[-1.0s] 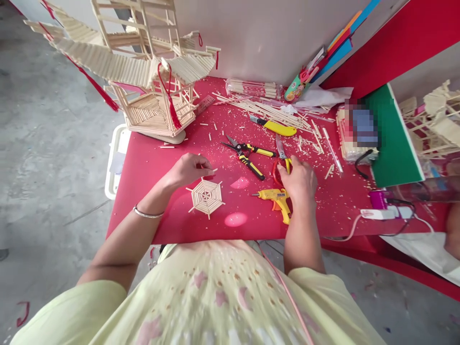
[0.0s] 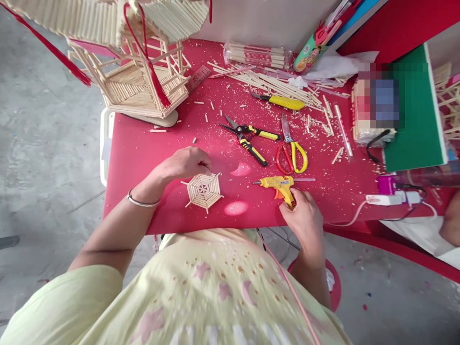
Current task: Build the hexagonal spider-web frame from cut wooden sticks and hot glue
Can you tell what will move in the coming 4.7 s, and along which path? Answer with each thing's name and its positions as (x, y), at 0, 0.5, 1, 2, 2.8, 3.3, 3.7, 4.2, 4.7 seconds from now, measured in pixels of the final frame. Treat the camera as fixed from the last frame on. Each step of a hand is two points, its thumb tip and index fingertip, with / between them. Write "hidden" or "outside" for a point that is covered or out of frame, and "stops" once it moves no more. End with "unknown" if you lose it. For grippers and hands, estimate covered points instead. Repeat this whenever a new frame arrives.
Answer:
yellow hot glue gun: (280, 186) (282, 186) (282, 186) (282, 186) (282, 186) (282, 186) (282, 186) (283, 186) (257, 161)
hexagonal stick web frame: (203, 190) (203, 190) (194, 196) (196, 199) (198, 200) (199, 200) (212, 196) stops
short wooden stick: (210, 172) (211, 177) (210, 180) (206, 181) (207, 182) (204, 171) (204, 174) (210, 167) (205, 159)
left hand: (208, 172)/(209, 174) (208, 175)/(209, 178) (207, 175)/(211, 179) (199, 174)/(202, 183) (203, 177)/(207, 182) (201, 169)/(200, 175) (201, 175)/(200, 178) (214, 172)/(211, 171) (207, 159)/(202, 159)
right hand: (288, 203)/(290, 189) (231, 183)/(222, 180) (215, 180)/(218, 182) (216, 182)/(218, 186) (217, 181)/(218, 183) (224, 202)/(230, 201) (234, 199)/(232, 198) (292, 203)/(293, 191) (245, 178)/(259, 166)

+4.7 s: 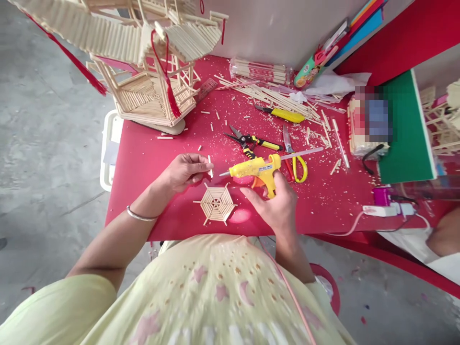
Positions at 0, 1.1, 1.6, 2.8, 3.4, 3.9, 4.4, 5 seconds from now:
yellow hot glue gun: (260, 171) (251, 171) (258, 166) (288, 192) (291, 195) stops
short wooden stick: (211, 167) (208, 167) (210, 174) (218, 182) (218, 185) stops
left hand: (213, 167)/(207, 167) (210, 166)/(205, 167) (212, 176)/(209, 175) (213, 180)/(215, 184) (212, 182)/(214, 187) (215, 183)/(218, 186) (214, 181)/(216, 185) (214, 184)/(214, 187)
right hand: (249, 187)/(262, 175) (250, 180)/(256, 172) (253, 176)/(261, 172) (277, 201)/(282, 194) (225, 215)/(220, 204) stops

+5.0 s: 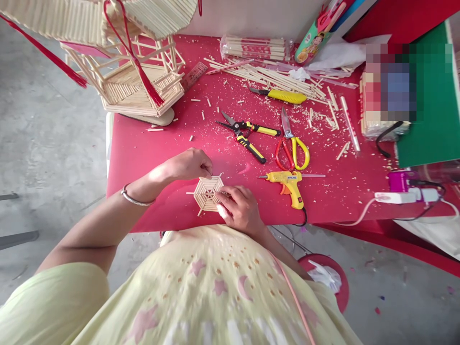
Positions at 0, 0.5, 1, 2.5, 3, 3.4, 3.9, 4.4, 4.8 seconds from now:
left hand: (206, 175)/(208, 178) (206, 173)/(209, 178) (205, 173)/(208, 177) (205, 173)/(208, 178) (205, 173)/(208, 177) (205, 173)/(209, 178) (207, 172)/(209, 176) (198, 172)/(203, 174) (194, 170)/(201, 175)
right hand: (220, 205)/(213, 195) (220, 205)/(214, 195) (220, 204)/(214, 195) (220, 204)/(213, 195) (220, 205)/(213, 195) (220, 204)/(213, 195) (220, 204)/(213, 195) (223, 199)/(216, 190) (217, 167)/(217, 173)

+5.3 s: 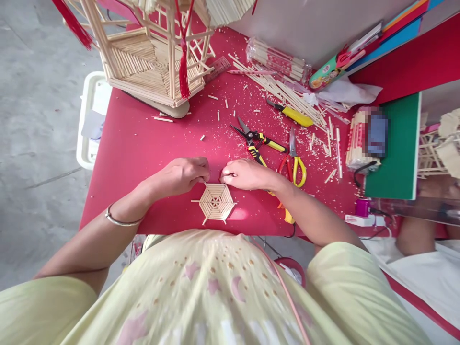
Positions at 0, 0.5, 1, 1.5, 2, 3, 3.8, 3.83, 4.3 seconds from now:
hexagonal stick web frame: (216, 202) (220, 206) (219, 208) (219, 208) (218, 208) (217, 212) stops
short wooden stick: (216, 185) (219, 188) (219, 190) stops
left hand: (200, 175)/(205, 184) (205, 183)/(209, 187) (211, 185)/(214, 191) (210, 185)/(213, 191) (209, 184)/(212, 187) (213, 191)/(212, 196) (211, 191)/(213, 197) (210, 191)/(213, 197) (208, 180)/(208, 179)
right hand: (225, 178)/(228, 184) (228, 183)/(228, 188) (232, 189)/(226, 193) (231, 189)/(224, 193) (233, 187)/(223, 186) (228, 192)/(223, 194) (229, 193)/(223, 195) (229, 193)/(223, 195) (232, 186)/(223, 185)

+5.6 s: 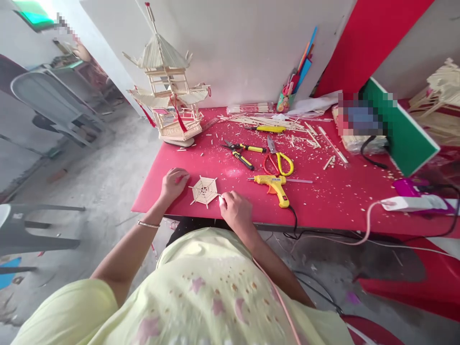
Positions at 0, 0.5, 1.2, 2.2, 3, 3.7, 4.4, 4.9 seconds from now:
hexagonal stick web frame: (204, 191) (207, 188) (210, 182) stops
long wooden stick: hidden hidden hidden (237, 116) (180, 175) (187, 174) stops
left hand: (189, 175)/(190, 176) (194, 182)/(196, 185) (201, 157)/(203, 161) (209, 141)/(211, 143) (192, 169)/(196, 170) (197, 170)/(201, 171) stops
right hand: (224, 198)/(224, 200) (224, 197)/(223, 200) (236, 155)/(235, 160) (254, 119)/(260, 117) (222, 192)/(222, 190) (218, 189)/(219, 189) stops

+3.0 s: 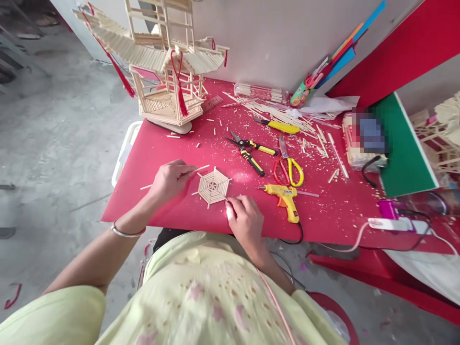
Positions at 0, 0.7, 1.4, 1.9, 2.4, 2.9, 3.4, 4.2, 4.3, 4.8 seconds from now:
long wooden stick: (175, 177) (184, 175) (185, 175) (185, 175) (184, 175) (185, 175) (183, 174) (190, 150) (188, 148) (195, 151)
black and yellow snips: (249, 149) (249, 149) (249, 149) (249, 149) (249, 149) (249, 149) (249, 149) (256, 144) (258, 143) (228, 155)
left hand: (192, 171)/(197, 171) (198, 172)/(202, 173) (198, 172)/(202, 174) (199, 172)/(203, 174) (199, 171)/(203, 174) (199, 171)/(202, 173) (196, 169)/(200, 172) (198, 142)/(196, 149) (196, 141)/(195, 147) (203, 143)/(201, 148)
right hand: (229, 203)/(228, 199) (225, 199)/(224, 198) (224, 197)/(224, 198) (225, 197)/(224, 197) (224, 197)/(224, 197) (224, 197)/(224, 197) (227, 198)/(225, 197) (263, 155)/(268, 140) (261, 156)/(265, 143) (238, 171)/(235, 153)

